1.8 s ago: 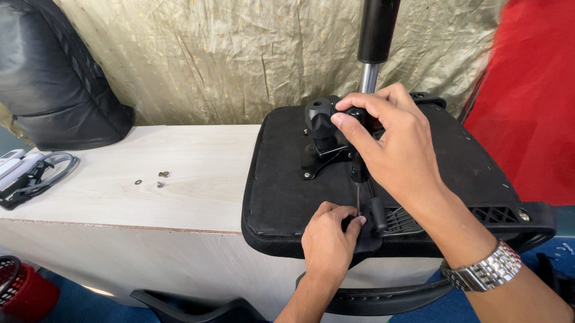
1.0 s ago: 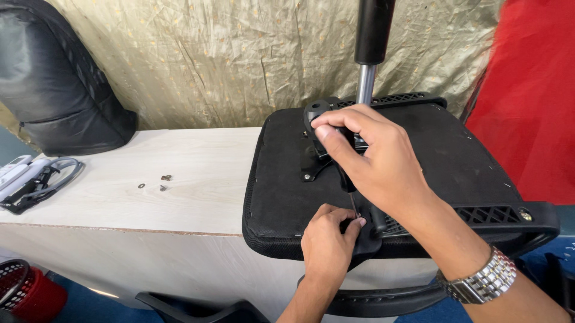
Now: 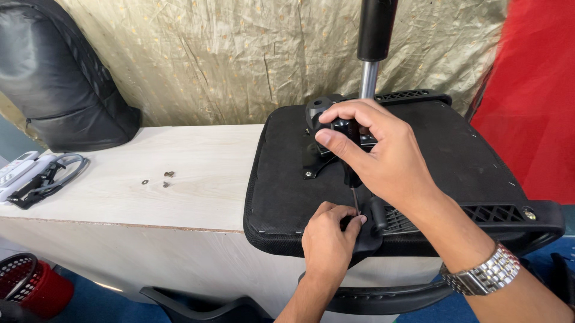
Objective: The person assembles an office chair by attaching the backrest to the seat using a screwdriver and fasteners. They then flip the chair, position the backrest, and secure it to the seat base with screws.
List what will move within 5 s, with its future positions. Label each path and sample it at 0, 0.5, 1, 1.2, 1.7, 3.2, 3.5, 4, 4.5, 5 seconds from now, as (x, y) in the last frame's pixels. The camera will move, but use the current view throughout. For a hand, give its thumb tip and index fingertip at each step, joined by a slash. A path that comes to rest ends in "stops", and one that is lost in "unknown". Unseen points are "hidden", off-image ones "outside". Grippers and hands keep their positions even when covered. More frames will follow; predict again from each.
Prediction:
black-handled screwdriver: (350, 166) (348, 162) (358, 159) (358, 157) (358, 160) (359, 162) (356, 162) (366, 161) (359, 159) (360, 162)
right hand: (325, 133)/(323, 118) (333, 122)/(324, 122) (342, 114)/(349, 105) (348, 114)/(348, 103) (346, 118)/(350, 102) (347, 117)/(344, 105) (353, 123)/(338, 114) (362, 115)/(356, 110) (359, 113)/(351, 105) (356, 119)/(350, 110)

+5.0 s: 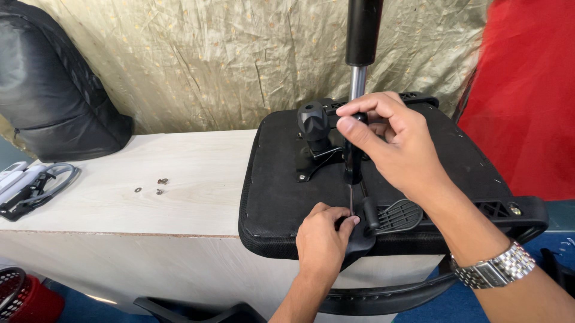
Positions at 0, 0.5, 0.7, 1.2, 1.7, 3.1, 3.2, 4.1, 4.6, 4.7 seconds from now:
black-handled screwdriver: (352, 161) (354, 160) (354, 159) (357, 161) (361, 163) (350, 158) (349, 165) (371, 155) (359, 156) (363, 155)
left hand: (357, 218)/(349, 216) (356, 218)/(351, 215) (355, 219)/(349, 218) (352, 218)/(349, 204) (337, 83)/(378, 93) (377, 169)/(380, 168) (380, 170)/(376, 177) (388, 171)/(379, 171) (383, 163)/(376, 171) (378, 163)/(372, 178)
right hand: (347, 120)/(341, 112) (357, 122)/(348, 106) (350, 134)/(348, 105) (353, 129)/(342, 112) (361, 118)/(348, 108) (332, 80)/(339, 123) (313, 91)/(347, 128) (362, 86)/(357, 128) (352, 90)/(352, 126) (342, 87)/(360, 120)

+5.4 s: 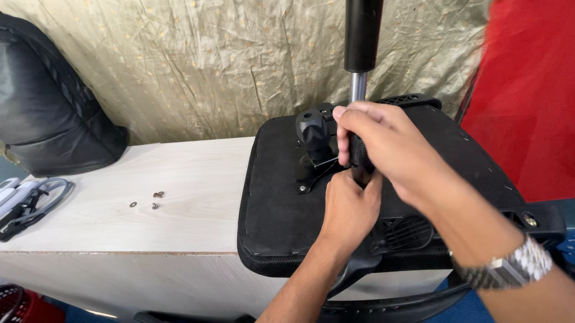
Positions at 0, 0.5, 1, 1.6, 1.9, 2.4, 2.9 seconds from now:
black-handled screwdriver: (360, 167) (361, 172) (355, 171) (358, 172) (359, 179) stops
right hand: (342, 111)/(352, 137) (340, 104)/(357, 139) (333, 106)/(346, 136) (337, 111)/(337, 144) (324, 116)/(370, 140) (331, 126)/(374, 142) (321, 122)/(349, 142)

